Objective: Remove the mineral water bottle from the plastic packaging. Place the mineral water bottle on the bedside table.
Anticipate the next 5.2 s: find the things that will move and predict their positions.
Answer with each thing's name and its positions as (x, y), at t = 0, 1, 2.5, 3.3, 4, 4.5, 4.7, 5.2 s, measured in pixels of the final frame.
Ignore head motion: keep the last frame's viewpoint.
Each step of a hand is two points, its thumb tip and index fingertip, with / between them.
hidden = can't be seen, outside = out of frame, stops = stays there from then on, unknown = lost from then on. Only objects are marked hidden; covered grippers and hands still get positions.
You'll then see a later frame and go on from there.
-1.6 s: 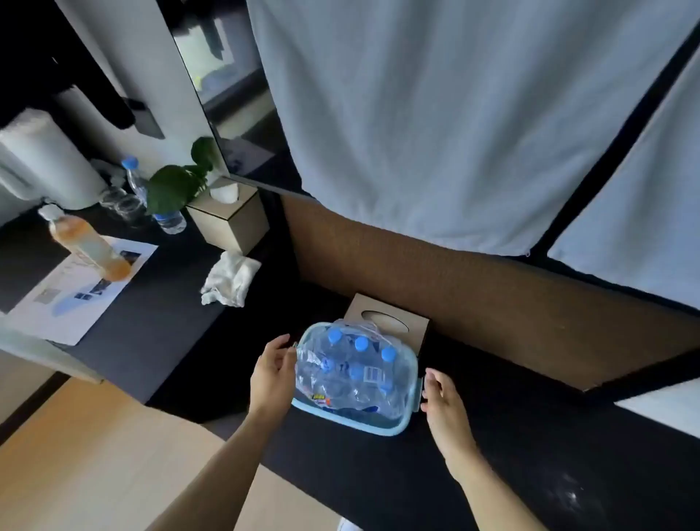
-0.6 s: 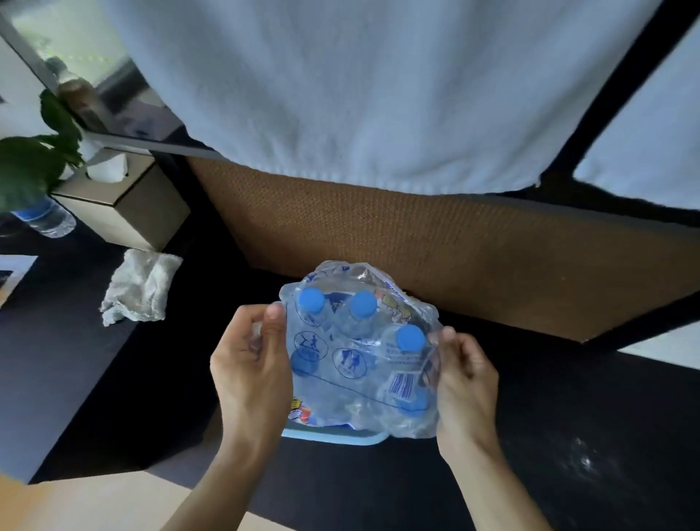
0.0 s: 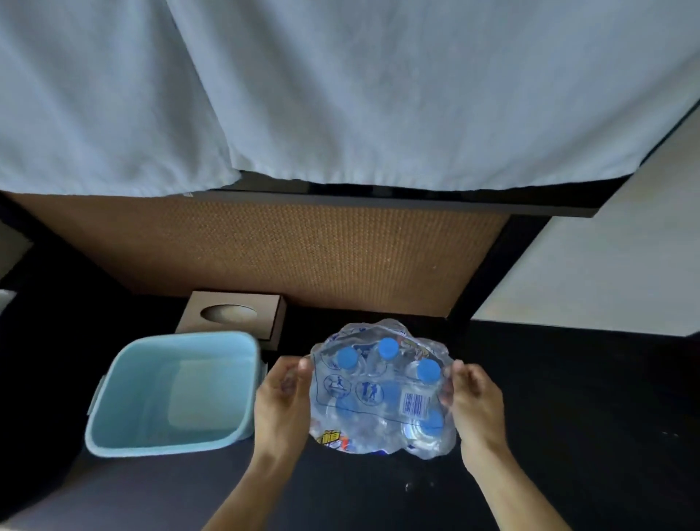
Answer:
plastic-wrapped pack of water bottles: (381, 391) (401, 402) outside hidden hidden hidden hidden hidden
water bottle with blue cap: (347, 368) (370, 377) outside hidden hidden hidden hidden hidden
water bottle with blue cap: (386, 359) (403, 375) outside hidden hidden hidden hidden hidden
left hand: (306, 359)/(315, 376) (342, 383)/(340, 383) outside unknown
right hand: (454, 361)/(440, 377) (462, 374)/(452, 379) outside unknown

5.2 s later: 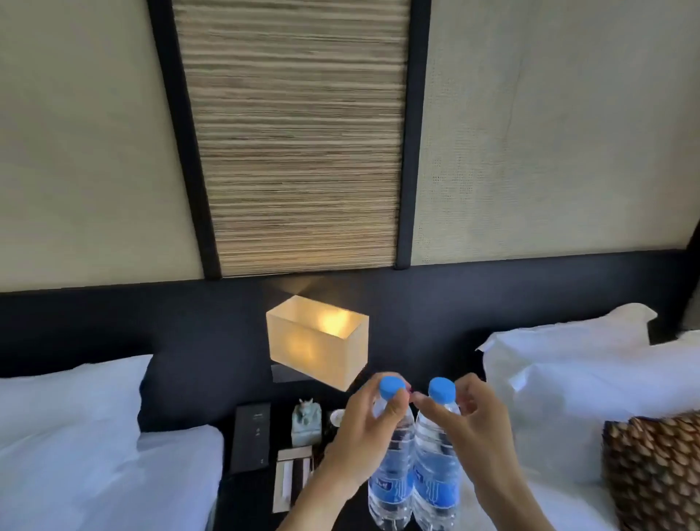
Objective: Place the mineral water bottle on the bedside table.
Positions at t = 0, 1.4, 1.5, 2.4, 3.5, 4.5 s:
water bottle with blue cap: (392, 458) (372, 418) stops
water bottle with blue cap: (437, 460) (382, 416) stops
left hand: (408, 388)/(411, 393) (376, 389)/(370, 385) (377, 393)/(369, 387) (374, 391)/(370, 385) (374, 391)/(369, 383) (376, 402)/(366, 384)
right hand: (413, 398)/(452, 414) (376, 390)/(385, 384) (382, 390)/(381, 378) (379, 393)/(383, 376) (385, 404)/(384, 381) (381, 404)/(384, 381)

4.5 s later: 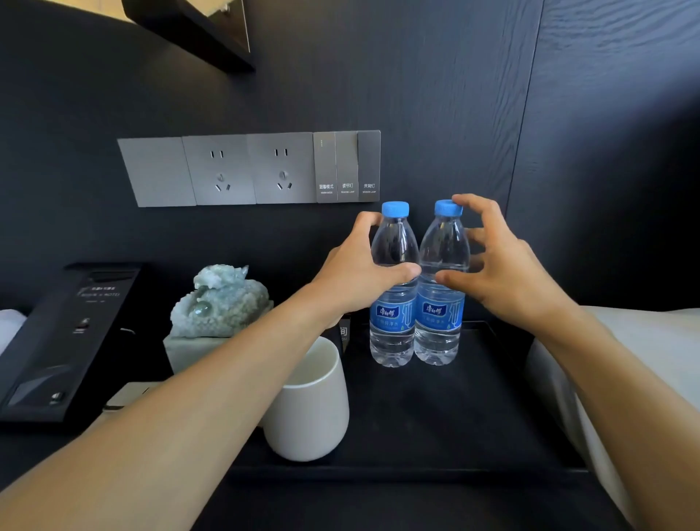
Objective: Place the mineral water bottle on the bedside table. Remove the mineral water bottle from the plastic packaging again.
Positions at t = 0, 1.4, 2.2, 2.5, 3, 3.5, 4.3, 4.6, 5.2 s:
water bottle with blue cap: (394, 287) outside hidden hidden hidden hidden hidden hidden hidden
water bottle with blue cap: (442, 286) outside hidden hidden hidden hidden hidden hidden hidden
left hand: (419, 268)/(392, 221) outside unknown
right hand: (438, 279)/(449, 200) outside unknown

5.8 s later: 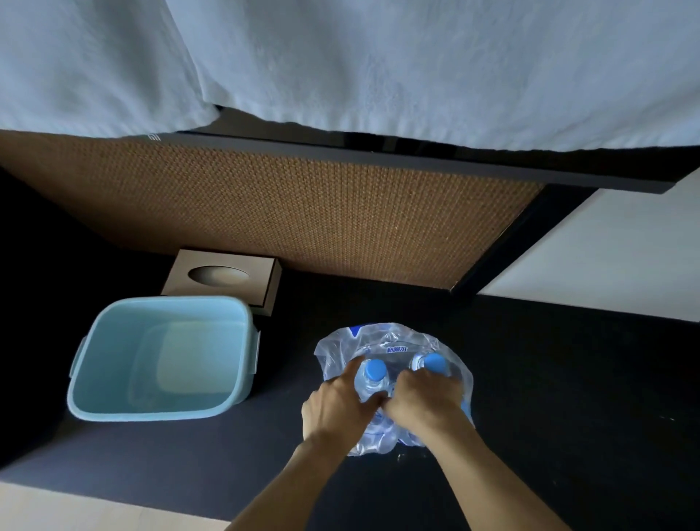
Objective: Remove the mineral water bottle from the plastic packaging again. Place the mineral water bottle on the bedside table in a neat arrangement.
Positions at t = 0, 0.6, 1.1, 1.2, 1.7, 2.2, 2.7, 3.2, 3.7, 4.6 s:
water bottle with blue cap: (374, 380) (371, 390) (360, 382) (357, 388) (349, 393) (334, 370) hidden hidden hidden hidden
water bottle with blue cap: hidden hidden (397, 392) (394, 398) (393, 395) (421, 372) hidden hidden hidden hidden
left hand: (386, 388)/(364, 346) (389, 403)/(365, 362) (375, 391)/(354, 356) (371, 394)/(352, 360) (370, 396)/(346, 367) (355, 371)/(329, 339) unknown
right hand: (383, 395)/(405, 392) (396, 396)/(401, 392) (383, 384)/(403, 372) (379, 383)/(396, 384) (386, 405)/(392, 385) (430, 382)/(443, 362) unknown

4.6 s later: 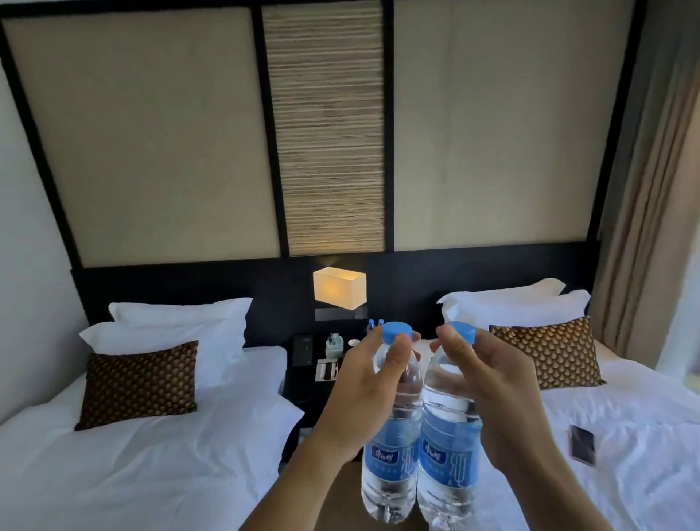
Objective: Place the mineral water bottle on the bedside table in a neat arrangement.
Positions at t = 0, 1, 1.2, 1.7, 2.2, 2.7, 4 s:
water bottle with blue cap: (392, 427) (378, 302) (378, 321) (372, 338) stops
water bottle with blue cap: (451, 429) (389, 302) (387, 319) (383, 338) stops
left hand: (405, 338)/(425, 336) (383, 294)/(381, 294) (382, 313)/(378, 311) (376, 329)/(372, 328) (374, 336)/(373, 333) stops
right hand: (444, 331)/(429, 340) (386, 295)/(387, 295) (385, 310)/(385, 310) (382, 326)/(380, 324) (381, 334)/(380, 326) (376, 338)/(381, 332) (381, 340)/(382, 331)

